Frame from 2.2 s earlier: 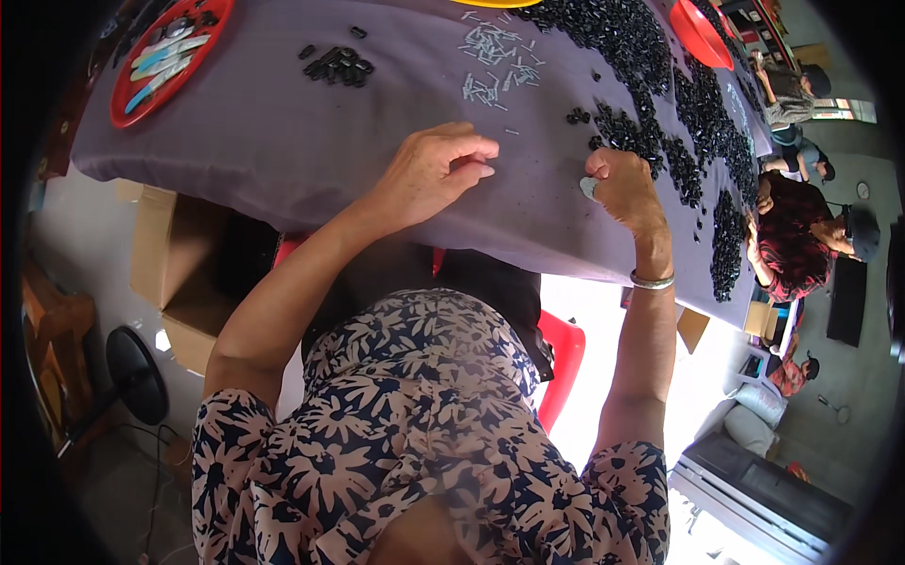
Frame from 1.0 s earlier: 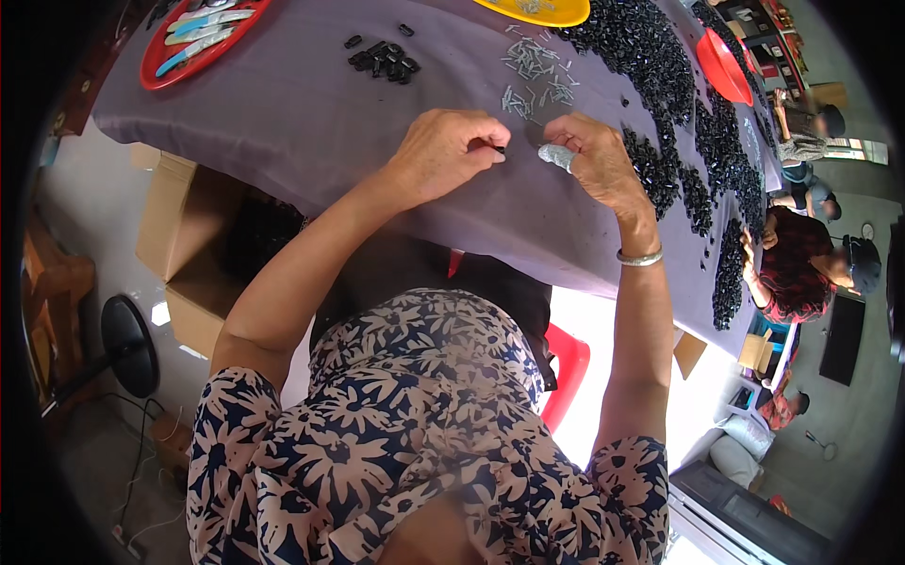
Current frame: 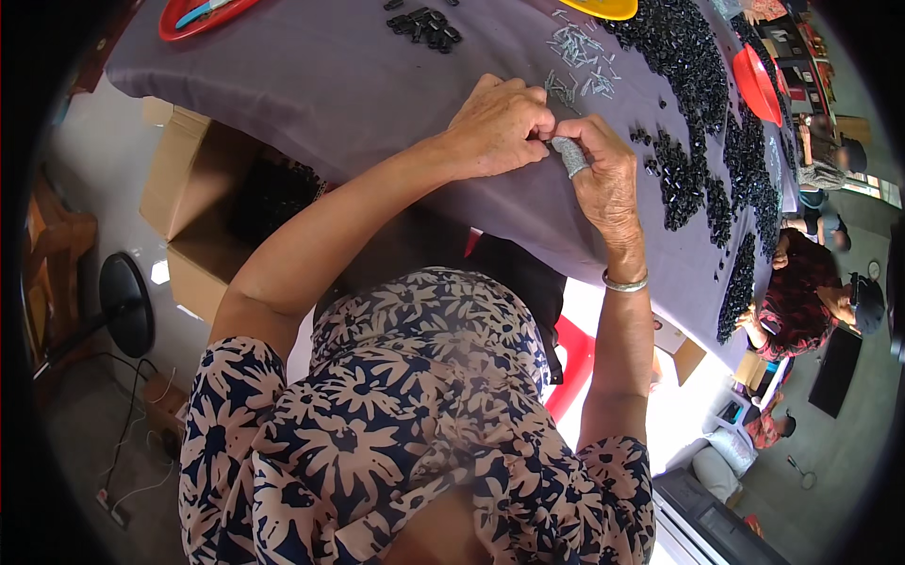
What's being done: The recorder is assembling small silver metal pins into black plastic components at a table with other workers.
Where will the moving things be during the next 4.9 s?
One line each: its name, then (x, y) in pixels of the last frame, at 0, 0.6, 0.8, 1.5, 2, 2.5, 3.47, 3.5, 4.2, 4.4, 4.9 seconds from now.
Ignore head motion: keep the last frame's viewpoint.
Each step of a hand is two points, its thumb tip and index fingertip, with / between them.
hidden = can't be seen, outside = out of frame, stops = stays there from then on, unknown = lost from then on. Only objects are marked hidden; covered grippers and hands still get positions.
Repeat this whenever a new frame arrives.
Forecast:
left hand: (539, 153)/(537, 141) (541, 146)/(538, 134) (536, 146)/(532, 137) (533, 147)/(532, 141) (531, 146)/(534, 140) (535, 147)/(536, 142) (540, 152)/(539, 145) (540, 153)/(539, 144) (540, 156)/(537, 144) (542, 160)/(541, 148) (529, 173)/(534, 167)
right hand: (561, 143)/(559, 132) (572, 156)/(558, 140) (563, 152)/(555, 140) (675, 181)/(673, 167) (659, 183)/(655, 169) (645, 166)/(647, 156) (572, 149)/(570, 130) (571, 151)/(569, 131) (554, 149)/(551, 133) (551, 149)/(557, 145) (550, 178)/(554, 175)

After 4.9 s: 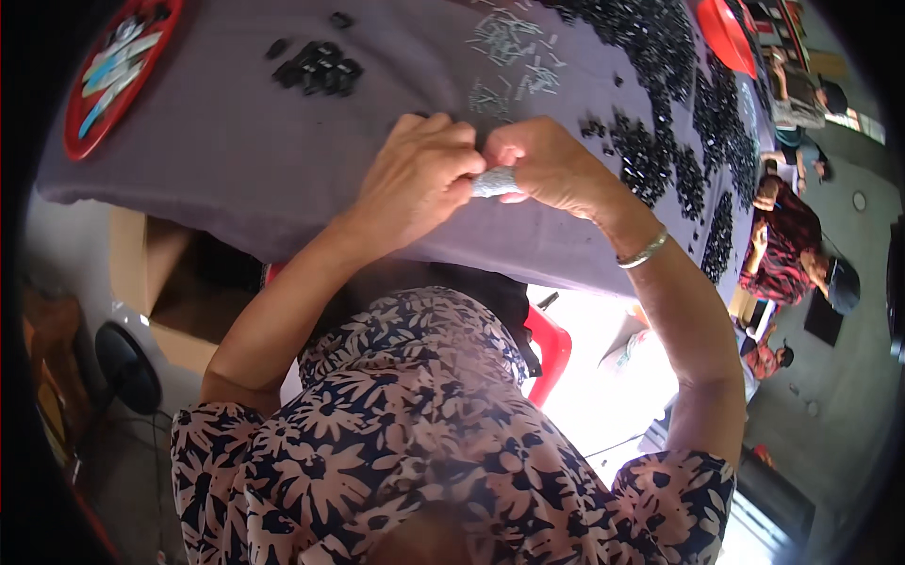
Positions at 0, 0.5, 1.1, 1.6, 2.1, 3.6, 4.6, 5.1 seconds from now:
small black plastic component: hidden hidden hidden (475, 129) (467, 143) hidden (459, 143) (463, 137)
left hand: (468, 184)/(472, 177) (367, 75)/(364, 60) (465, 136)/(472, 118) (472, 137)/(479, 121) (461, 150)/(459, 138) (466, 145)/(460, 136) (453, 145)/(455, 138) (457, 141)/(457, 136)
right hand: (492, 185)/(496, 180) (610, 175)/(613, 162) (606, 138)/(604, 131) (483, 143)/(485, 126) (521, 108)/(525, 98) (480, 137)/(479, 129) (621, 121)/(612, 103) (599, 129)/(601, 118)

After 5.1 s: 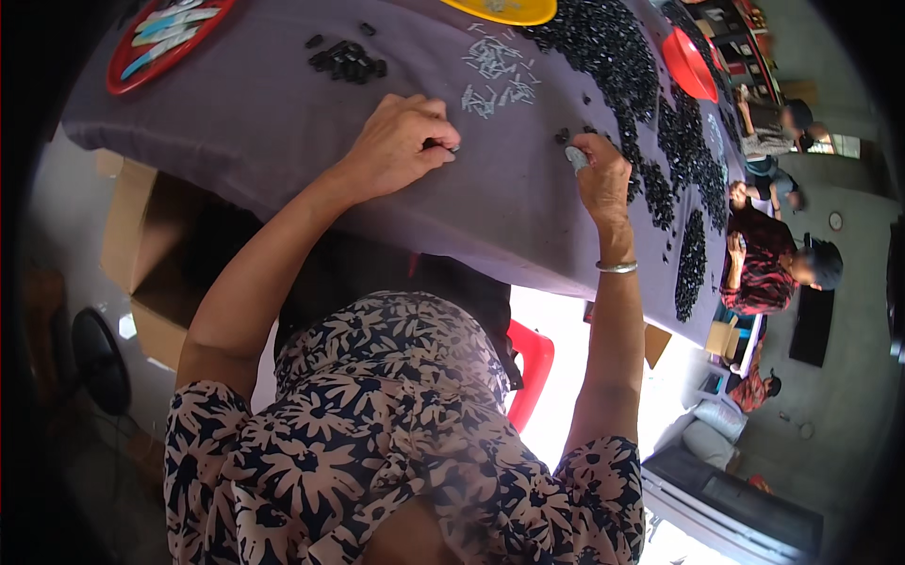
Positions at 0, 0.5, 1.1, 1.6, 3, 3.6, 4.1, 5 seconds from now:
small black plastic component: hidden (485, 145) (457, 150) hidden hidden hidden hidden hidden
left hand: (446, 154)/(446, 149) (453, 162)/(453, 155) (445, 159)/(438, 155) (438, 164)/(431, 151) (433, 154)/(434, 142) (357, 59)/(365, 40) (442, 162)/(451, 144) (450, 174)/(456, 160)
right hand: (572, 151)/(573, 140) (492, 149)/(487, 135) (474, 145)/(463, 135) (461, 154)/(452, 146) (453, 152)/(459, 155) (550, 211)/(538, 221) (611, 171)/(605, 173) (544, 161)/(549, 152)

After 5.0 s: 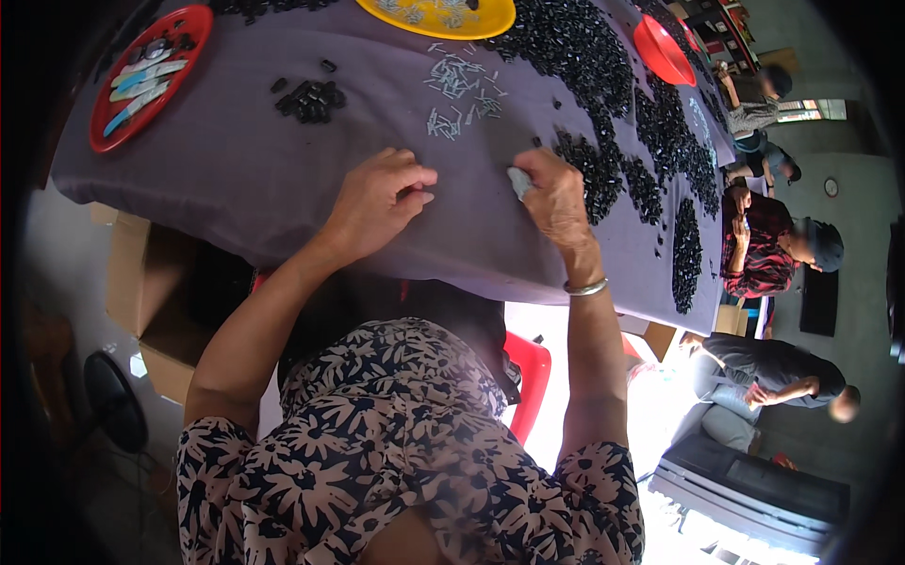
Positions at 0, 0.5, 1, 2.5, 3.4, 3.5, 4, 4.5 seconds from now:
left hand: (423, 196)/(427, 181) (418, 191)/(423, 176) (418, 191)/(424, 177) (418, 191)/(423, 177) (424, 191)/(423, 174) (424, 194)/(419, 182) (414, 174)/(387, 210) (434, 190)/(433, 160)
right hand: (520, 169)/(523, 159) (592, 180)/(592, 169) (594, 169)/(590, 158) (544, 158)/(546, 145) (567, 172)/(553, 159) (567, 175)/(550, 161) (546, 161)/(547, 153) (444, 183)/(447, 173)

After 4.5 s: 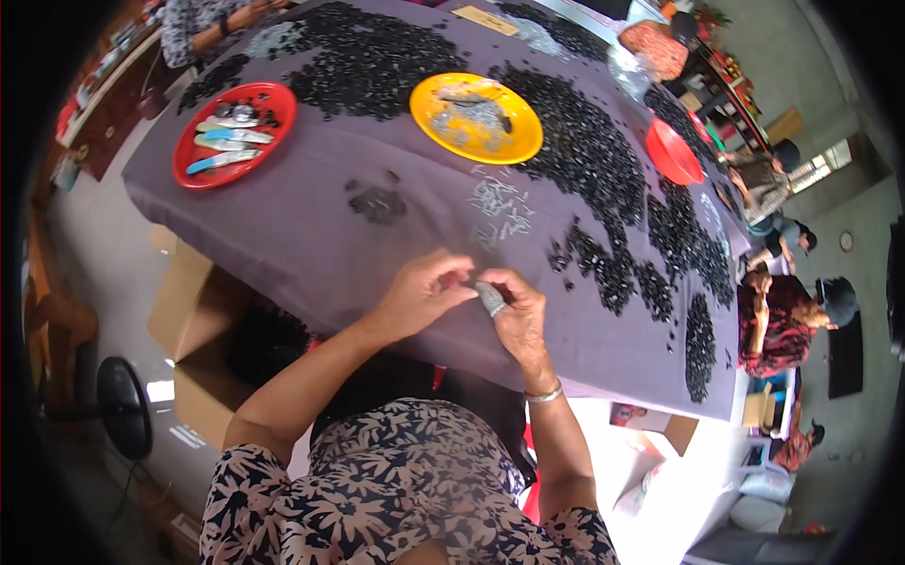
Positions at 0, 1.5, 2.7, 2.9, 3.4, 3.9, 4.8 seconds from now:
small black plastic component: (474, 281) (456, 285) (441, 280) stops
left hand: (467, 294)/(467, 269) (443, 285)/(449, 274) (436, 283)/(440, 275) stops
right hand: (476, 289)/(478, 281) (470, 285)/(465, 276) (571, 288)/(576, 277) (572, 278)/(573, 267) (554, 258)/(549, 247) (564, 263)/(564, 255) (557, 261)/(560, 257)

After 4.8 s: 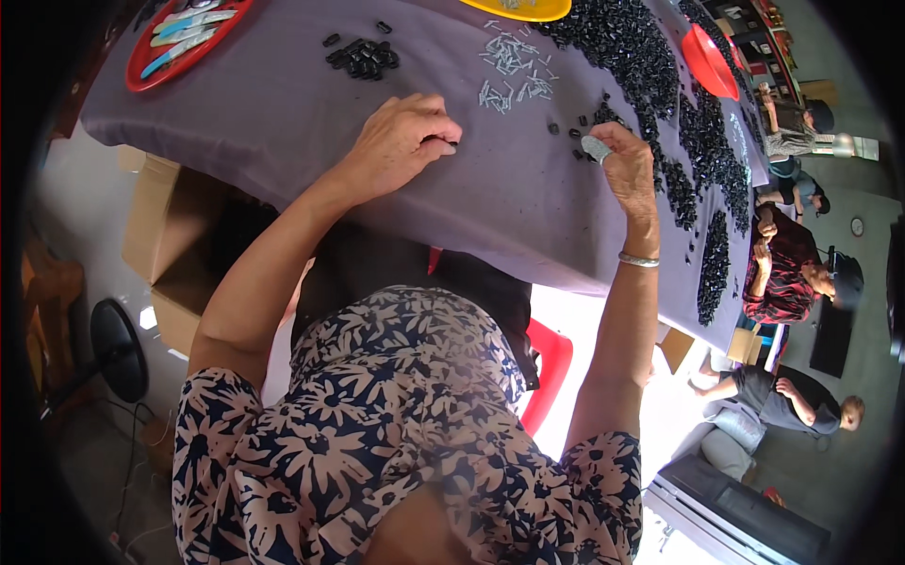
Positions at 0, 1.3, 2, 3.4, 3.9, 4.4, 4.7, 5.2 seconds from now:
right hand: (586, 140)/(590, 136) (540, 110)/(533, 105) (529, 129)/(525, 122) (471, 137)/(472, 128) (468, 138)/(466, 128) (523, 131)/(520, 122) (566, 127)/(567, 118) (528, 133)/(529, 123)

